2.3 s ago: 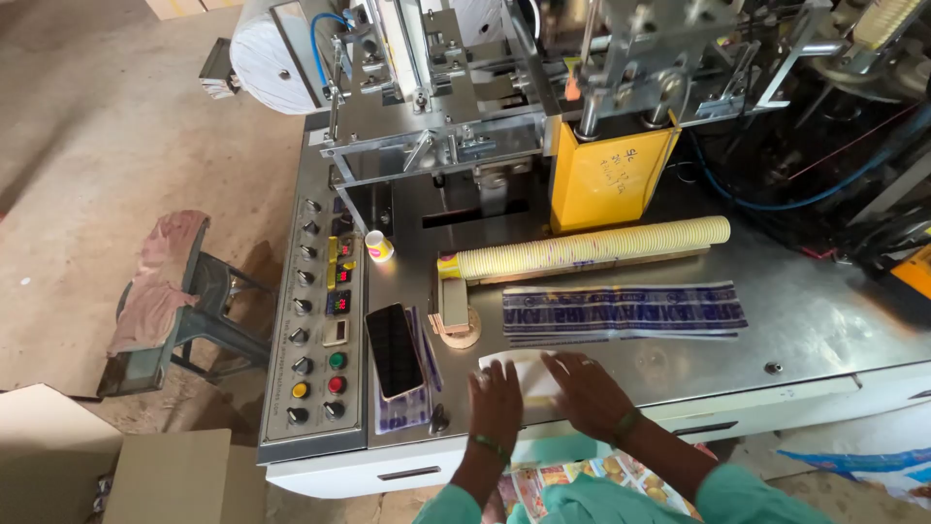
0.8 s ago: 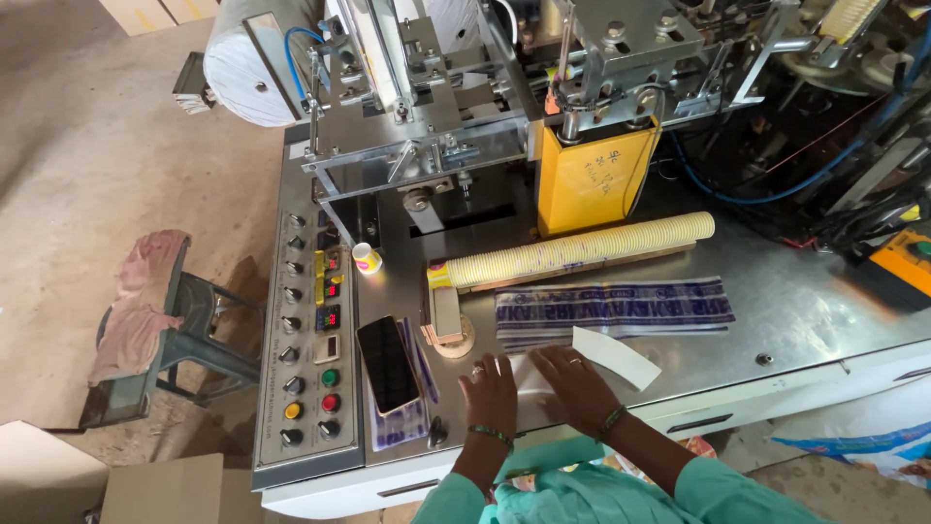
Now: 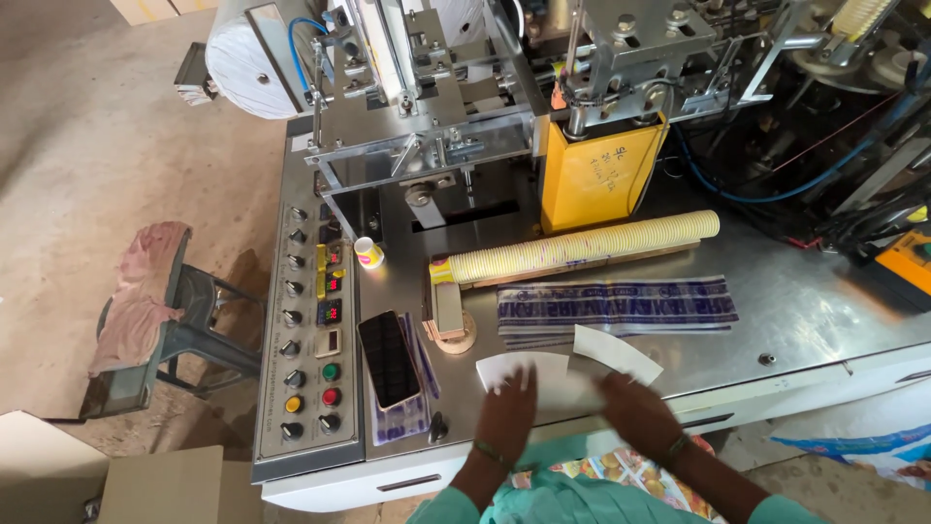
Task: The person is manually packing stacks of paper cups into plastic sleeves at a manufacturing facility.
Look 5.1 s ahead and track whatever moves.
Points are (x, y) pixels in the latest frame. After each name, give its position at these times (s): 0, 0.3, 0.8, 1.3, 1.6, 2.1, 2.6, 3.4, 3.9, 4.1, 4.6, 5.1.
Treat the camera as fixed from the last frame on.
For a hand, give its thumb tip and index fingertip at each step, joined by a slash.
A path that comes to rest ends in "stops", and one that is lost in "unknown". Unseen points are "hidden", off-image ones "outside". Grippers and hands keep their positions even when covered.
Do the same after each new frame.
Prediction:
stack of white curved paper cup blanks: (617, 354) (606, 344) (615, 350) (615, 350) (611, 346) (615, 344) (615, 344) (615, 344) (615, 344) (615, 344) (615, 344) (601, 334)
left hand: (527, 404)/(528, 371) (497, 371)/(494, 352) (531, 439)/(522, 411) (525, 404)/(527, 371) (497, 371)/(495, 354) (503, 392)/(504, 363) (506, 396)/(501, 361) (524, 398)/(518, 359) (500, 381)/(496, 358) (528, 428)/(520, 392) (534, 435)/(535, 420) (516, 399)/(501, 363)
right hand: (603, 413)/(599, 384) (607, 376)/(622, 336) (574, 444)/(563, 401) (595, 419)/(587, 395) (617, 375)/(628, 338) (554, 404)/(549, 357) (549, 398)/(541, 348) (597, 400)/(596, 367) (579, 388)/(582, 342) (570, 435)/(558, 387) (586, 428)/(574, 410) (601, 364)/(610, 325)

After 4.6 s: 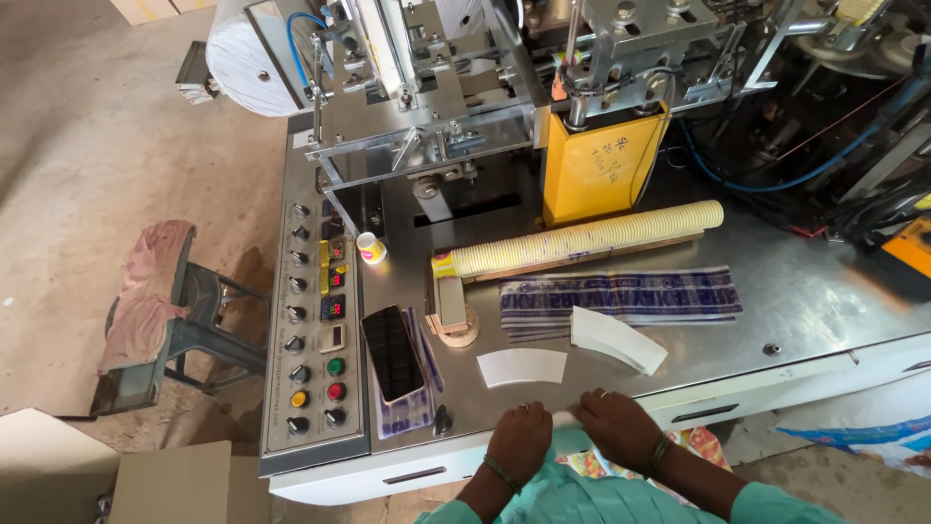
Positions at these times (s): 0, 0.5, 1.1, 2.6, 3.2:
small bunch of white curved paper cup blanks: (522, 365) (522, 365) (534, 375) (552, 404) (560, 422)
left hand: (538, 431)/(539, 417) (519, 396)/(504, 360) (531, 403)/(516, 362) (541, 430)/(531, 385) (536, 441)/(533, 413)
right hand: (590, 425)/(578, 407) (604, 360)/(613, 321) (559, 402)/(552, 357) (569, 437)/(557, 382) (581, 434)/(566, 402)

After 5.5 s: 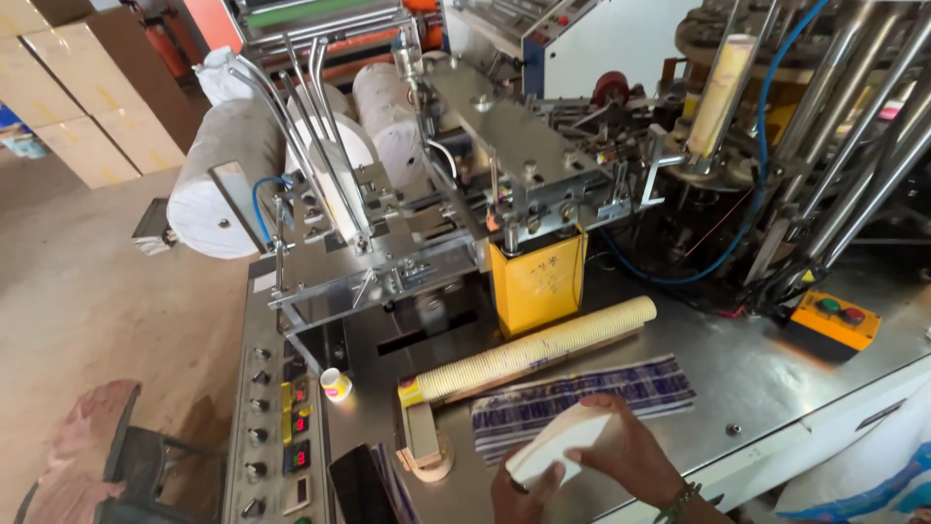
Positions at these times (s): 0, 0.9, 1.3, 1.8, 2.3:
stack of white curved paper cup blanks: (560, 442) (537, 416) (561, 466) (574, 460) (567, 498)
right hand: (568, 454)/(583, 399) (563, 505)/(571, 446) (576, 481)/(581, 449) (579, 473)/(594, 466) (581, 521)/(572, 488)

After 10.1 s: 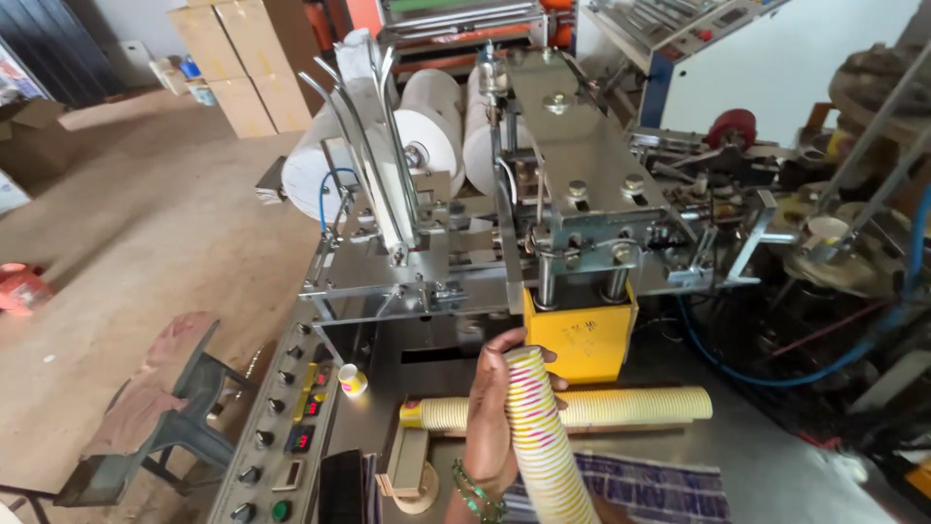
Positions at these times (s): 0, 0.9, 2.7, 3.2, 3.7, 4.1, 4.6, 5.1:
shorter stack of yellow and pink paper cups: (545, 444) (605, 456) (685, 460) (748, 508) (711, 467) (720, 461) stops
clear plastic sleeve with blue print: (618, 488) (618, 488) (618, 488) (618, 488) (618, 488) (569, 495) (604, 490) (680, 472)
left hand: (492, 353)/(523, 330) (623, 402)/(568, 327) (577, 465)/(554, 426) outside/(548, 464) outside/(533, 512) outside/(512, 519) (514, 522)/(514, 516) outside/(533, 503)
right hand: outside/(524, 477) (618, 357)/(598, 341) outside outside outside/(758, 469) outside outside outside/(628, 491)

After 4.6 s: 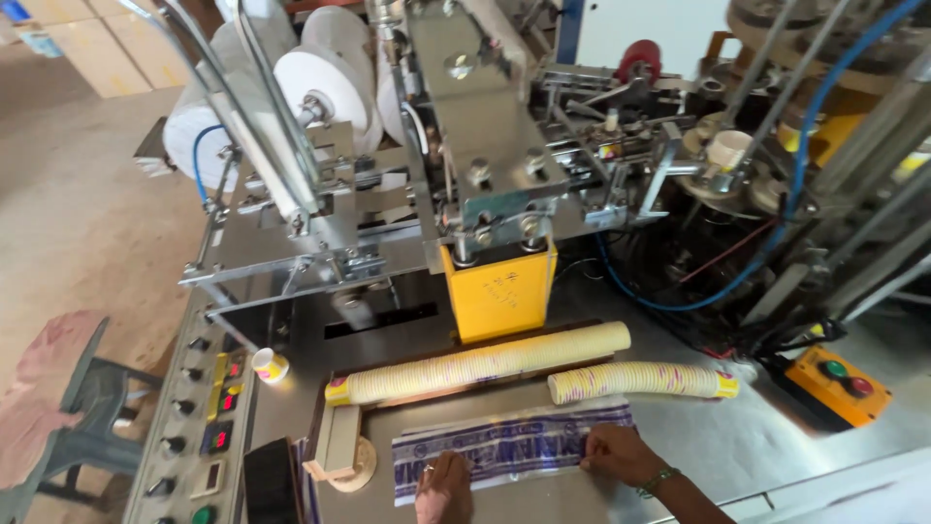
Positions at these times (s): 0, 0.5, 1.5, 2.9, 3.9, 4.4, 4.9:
clear plastic sleeve with blue print: (516, 448) (566, 435) (531, 442) (436, 509) hidden hidden hidden
left hand: (466, 469)/(465, 464) (499, 467)/(481, 448) (412, 472)/(413, 470) (476, 471)/(477, 481) (540, 474)/(537, 505) (546, 478)/(528, 499) (547, 461)/(529, 436)
right hand: (583, 467)/(595, 460) (560, 481)/(566, 422) (602, 434)/(601, 424) (550, 478)/(526, 426) (552, 458)/(549, 454) (559, 444)/(562, 429) (564, 463)/(564, 453)

